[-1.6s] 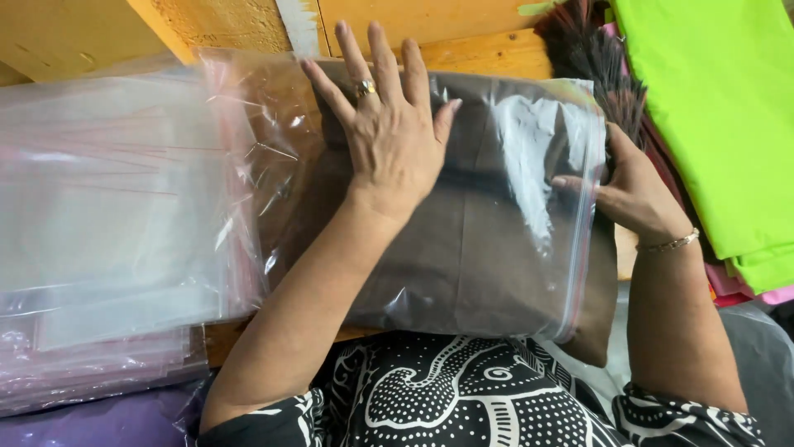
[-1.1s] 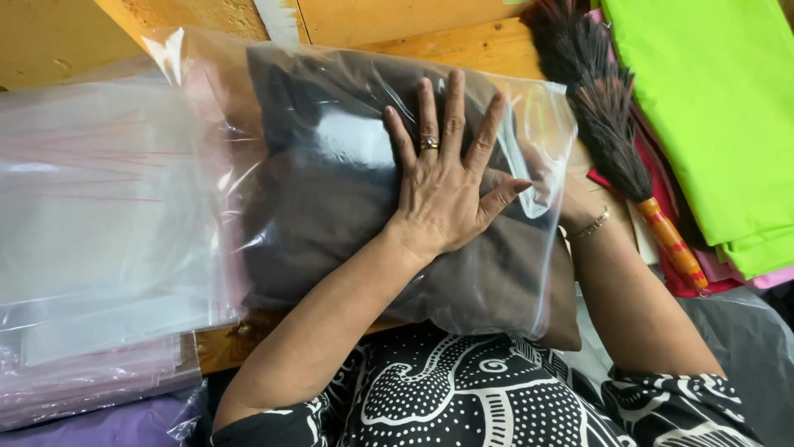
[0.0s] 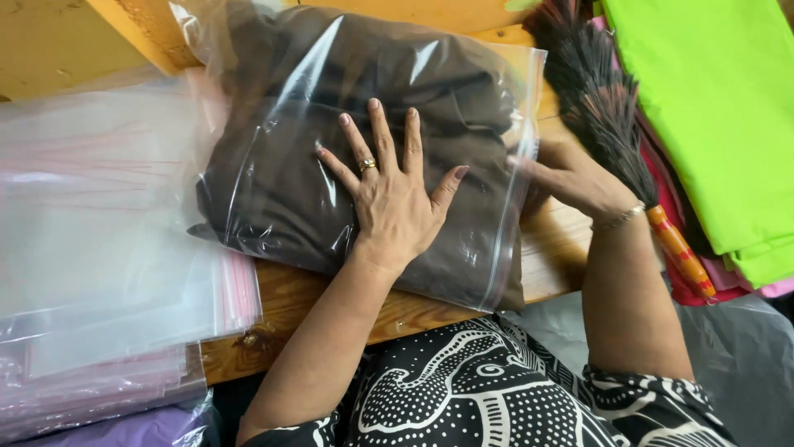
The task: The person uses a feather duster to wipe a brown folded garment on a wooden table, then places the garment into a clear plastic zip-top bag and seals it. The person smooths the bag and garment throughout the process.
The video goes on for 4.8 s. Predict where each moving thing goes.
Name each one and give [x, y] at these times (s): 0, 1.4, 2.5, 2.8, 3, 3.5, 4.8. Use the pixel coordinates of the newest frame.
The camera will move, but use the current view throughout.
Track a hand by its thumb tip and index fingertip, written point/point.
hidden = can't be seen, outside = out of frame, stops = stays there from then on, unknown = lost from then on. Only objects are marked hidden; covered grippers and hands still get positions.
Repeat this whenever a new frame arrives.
brown folded garment: [362, 155] [385, 133] [401, 158] [400, 169] [393, 176] [375, 186] [379, 177]
clear plastic zip-top bag: [362, 154] [398, 130] [408, 156] [409, 169] [402, 175] [383, 182] [392, 174]
left hand: [463, 169]/[411, 109] [455, 172]/[423, 149] [431, 168]/[401, 105] [433, 196]/[411, 140] [437, 192]/[392, 128] [469, 134]/[437, 60] [429, 118]/[400, 77]
right hand: [507, 162]/[501, 171] [548, 131]/[544, 124] [579, 108]/[553, 91] [537, 102]/[531, 102] [536, 112]/[536, 120] [510, 101]/[483, 100] [505, 138]/[499, 125]

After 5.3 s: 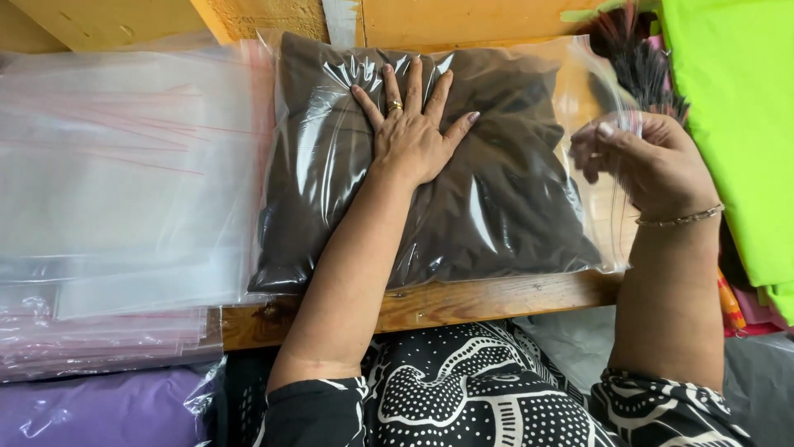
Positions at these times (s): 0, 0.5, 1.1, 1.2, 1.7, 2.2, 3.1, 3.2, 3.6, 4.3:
brown folded garment: [413, 168] [414, 163] [416, 166] [416, 166] [416, 165] [413, 164] [418, 168] [421, 166] [420, 165] [432, 153]
left hand: [473, 113]/[446, 70] [472, 114]/[447, 68] [476, 115]/[448, 65] [480, 119]/[452, 64] [485, 130]/[451, 64] [493, 138]/[455, 68] [496, 147]/[457, 75] [487, 131]/[453, 67] [445, 92]/[419, 55] [468, 180]/[421, 114]
right hand: [605, 130]/[585, 141] [616, 220]/[553, 195] [648, 200]/[588, 217] [702, 159]/[628, 161] [550, 116]/[552, 117] [562, 144]/[564, 176] [494, 241]/[501, 172] [473, 211]/[483, 147] [478, 199]/[491, 140] [484, 198]/[491, 141]

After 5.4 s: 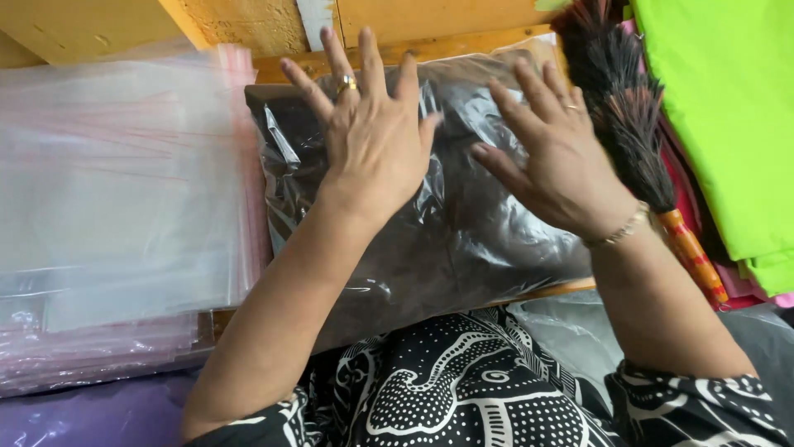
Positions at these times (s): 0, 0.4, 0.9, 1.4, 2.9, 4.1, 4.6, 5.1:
brown folded garment: [422, 199] [413, 184] [411, 177] [420, 181] [448, 185] [431, 174] stops
clear plastic zip-top bag: [432, 194] [433, 181] [429, 174] [438, 177] [460, 182] [444, 171] stops
left hand: [439, 115]/[410, 55] [416, 97]/[391, 61] [416, 100]/[389, 64] [418, 98]/[390, 63] [422, 228]/[391, 176] [413, 90]/[372, 55] [410, 86]/[370, 54] [409, 96]/[368, 66]
right hand: [474, 152]/[487, 81] [431, 117]/[437, 76] [428, 120]/[436, 78] [427, 117]/[435, 76] [426, 271]/[426, 206] [481, 113]/[497, 70] [475, 106]/[493, 63] [472, 121]/[492, 75]

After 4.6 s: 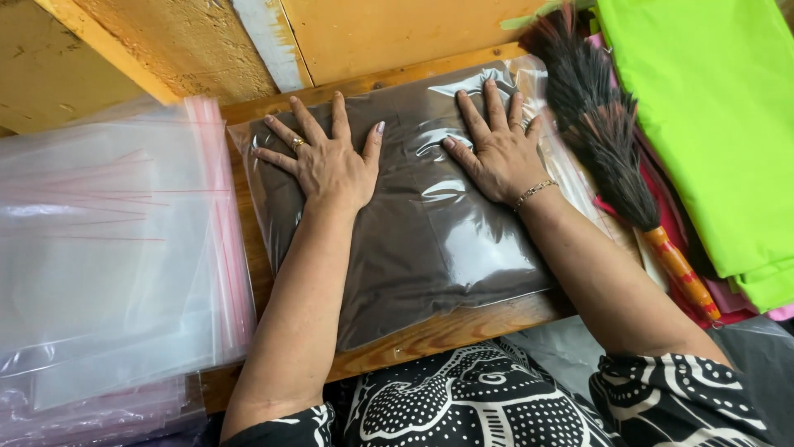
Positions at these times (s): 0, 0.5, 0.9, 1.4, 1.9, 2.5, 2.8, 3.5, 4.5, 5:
brown folded garment: [409, 205] [409, 208] [412, 235] [374, 273] [370, 268] [369, 266] stops
clear plastic zip-top bag: [419, 201] [420, 204] [421, 233] [385, 264] [379, 258] stops
left hand: [378, 124]/[335, 93] [378, 134]/[335, 105] [339, 158]/[310, 117] [398, 183]/[372, 141] [455, 178]/[419, 125] [457, 184]/[426, 126] [458, 184]/[425, 123] [459, 185]/[426, 132] [449, 175]/[421, 133] [450, 176]/[421, 133]
right hand: [445, 139]/[461, 91] [445, 152]/[462, 102] [475, 188]/[508, 112] [488, 231]/[511, 157] [491, 161]/[497, 148] [459, 147]/[456, 147] [446, 124]/[440, 124] [436, 110]/[423, 127] [522, 216]/[522, 209] [522, 239]/[523, 242]

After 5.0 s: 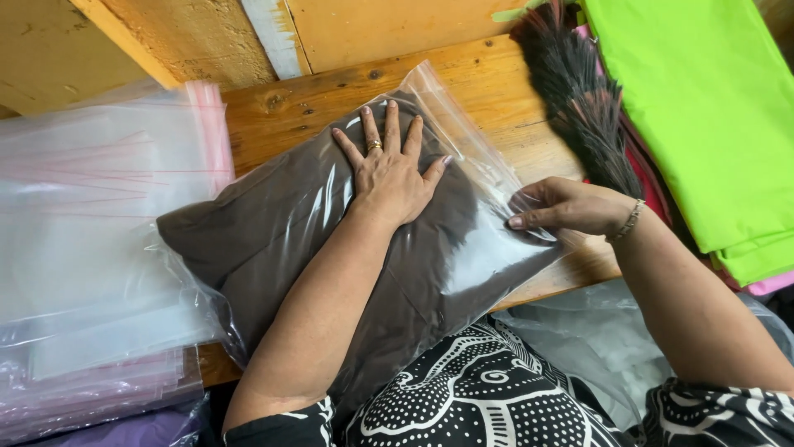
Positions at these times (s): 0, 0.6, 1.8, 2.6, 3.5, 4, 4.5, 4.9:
brown folded garment: [360, 246] [358, 247] [397, 234] [419, 242] [409, 230] [415, 229] [433, 231] [428, 197]
clear plastic zip-top bag: [370, 237] [368, 238] [398, 221] [417, 233] [406, 221] [412, 220] [427, 222] [426, 191]
left hand: [443, 159]/[415, 120] [444, 151]/[412, 111] [316, 197]/[263, 206] [394, 110]/[365, 74] [394, 132]/[369, 107] [382, 118]/[357, 97] [349, 175]/[287, 143] [346, 149]/[281, 101]
right hand: [512, 222]/[513, 226] [539, 204]/[546, 207] [410, 291]/[403, 228] [400, 111]/[415, 68] [402, 130]/[416, 92] [402, 131]/[419, 84] [496, 152]/[505, 117] [507, 139]/[540, 83]

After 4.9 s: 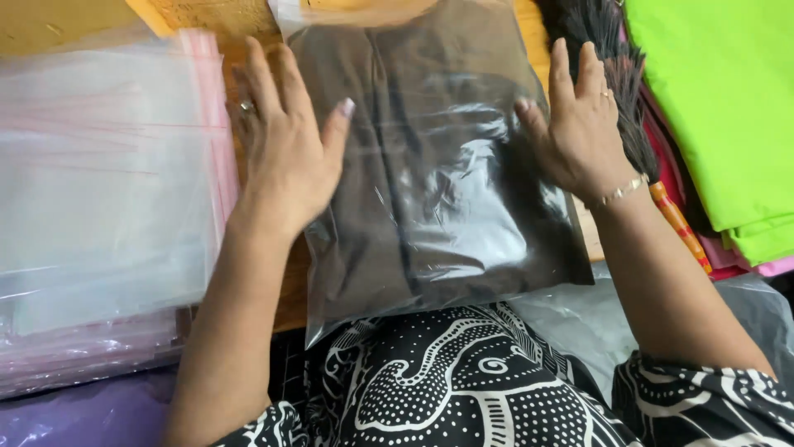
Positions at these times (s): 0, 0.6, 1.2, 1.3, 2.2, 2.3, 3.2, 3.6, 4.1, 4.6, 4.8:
brown folded garment: [432, 161] [433, 150] [423, 162] [411, 182] [413, 203] [415, 201] [415, 199] [419, 202] [421, 200] [410, 231] [413, 230]
clear plastic zip-top bag: [431, 155] [433, 146] [423, 153] [410, 172] [411, 192] [412, 190] [412, 188] [416, 192] [419, 188] [409, 218] [412, 217]
left hand: [346, 101]/[277, 47] [434, 247]/[411, 181] [426, 266]/[400, 208] [416, 287]/[390, 232] [402, 107]/[371, 69] [403, 108]/[373, 72] [397, 119]/[373, 74] [398, 115]/[370, 74] [403, 111]/[371, 66] [412, 145]/[370, 92] [396, 72]/[363, 38]
right hand: [520, 103]/[559, 43] [460, 247]/[469, 178] [471, 271]/[465, 200] [490, 287]/[474, 218] [400, 124]/[411, 76] [400, 125]/[411, 76] [382, 127]/[379, 73] [425, 88]/[426, 52] [473, 86]/[508, 39] [469, 107]/[498, 61] [455, 59]/[466, 28]

